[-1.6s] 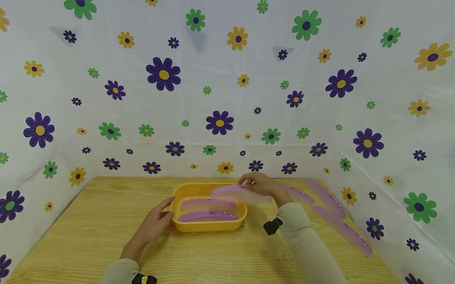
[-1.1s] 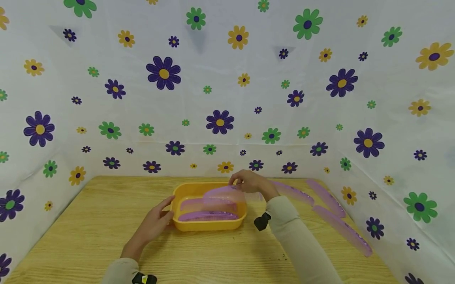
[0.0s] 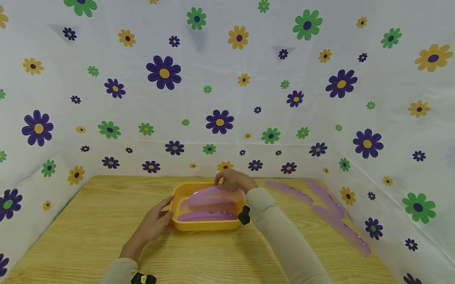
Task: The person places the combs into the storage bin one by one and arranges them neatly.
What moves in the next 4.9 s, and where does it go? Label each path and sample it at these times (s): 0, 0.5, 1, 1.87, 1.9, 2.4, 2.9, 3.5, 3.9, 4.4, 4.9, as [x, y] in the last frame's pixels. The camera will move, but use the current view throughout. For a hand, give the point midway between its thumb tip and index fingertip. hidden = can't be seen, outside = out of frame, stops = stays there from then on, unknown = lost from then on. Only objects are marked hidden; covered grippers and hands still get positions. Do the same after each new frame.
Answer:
translucent purple comb: [216, 196] [213, 196] [209, 198] [207, 200] stops
right hand: [221, 186] [218, 186] [216, 188] [214, 193] [214, 193] [213, 194] [217, 193] [230, 183] [246, 184] [263, 186] [278, 188]

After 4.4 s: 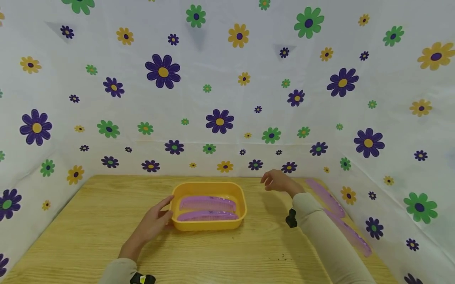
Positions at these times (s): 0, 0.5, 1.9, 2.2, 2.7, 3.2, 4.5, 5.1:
translucent purple comb: [291, 191] [290, 190] [288, 192] [286, 191] [277, 184] [263, 185] [229, 193] [220, 199]
right hand: [264, 185] [278, 187] [287, 189] [286, 187] [277, 177] [264, 177] [231, 185] [223, 188]

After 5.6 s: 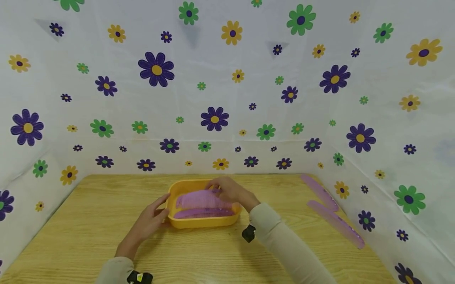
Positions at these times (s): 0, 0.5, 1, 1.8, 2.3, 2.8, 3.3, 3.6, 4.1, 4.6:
translucent purple comb: [207, 200] [204, 204] [204, 206] [203, 208] [203, 209] stops
right hand: [215, 190] [211, 194] [210, 198] [208, 201] [208, 202] [209, 203] [209, 204] [210, 204] [217, 198] [236, 193]

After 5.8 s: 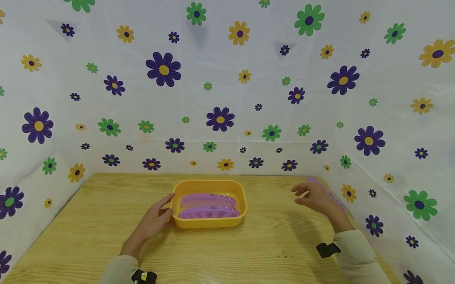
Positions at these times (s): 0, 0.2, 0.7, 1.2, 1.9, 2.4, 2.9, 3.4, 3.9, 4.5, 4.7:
right hand: [292, 195] [295, 195] [307, 199] [316, 203] [323, 206] [327, 209] [334, 212] [337, 215] [338, 219] [342, 217] [341, 215]

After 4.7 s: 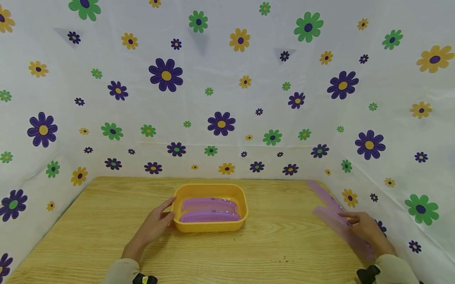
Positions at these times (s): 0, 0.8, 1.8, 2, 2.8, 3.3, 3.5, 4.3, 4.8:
translucent purple comb: [344, 230] [339, 224] [325, 214] [322, 209] [311, 204] [301, 200] [296, 198] [280, 193] [270, 192]
right hand: [343, 219] [338, 212] [321, 201] [317, 198] [305, 193] [296, 189] [292, 188] [276, 184] [267, 184]

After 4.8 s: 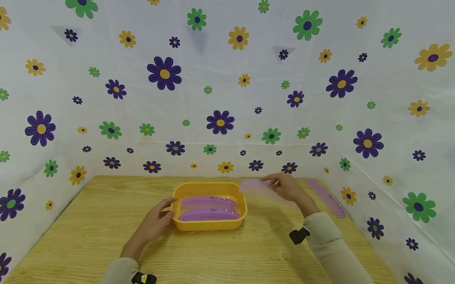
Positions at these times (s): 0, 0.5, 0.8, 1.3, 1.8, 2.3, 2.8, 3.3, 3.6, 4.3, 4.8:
translucent purple comb: [269, 191] [264, 189] [259, 189] [251, 189] [245, 190] [240, 191] [234, 193] [229, 195] [226, 197] [223, 196] [220, 197]
right hand: [266, 182] [262, 180] [257, 180] [250, 180] [245, 181] [240, 182] [235, 185] [230, 187] [227, 186] [222, 184] [219, 185]

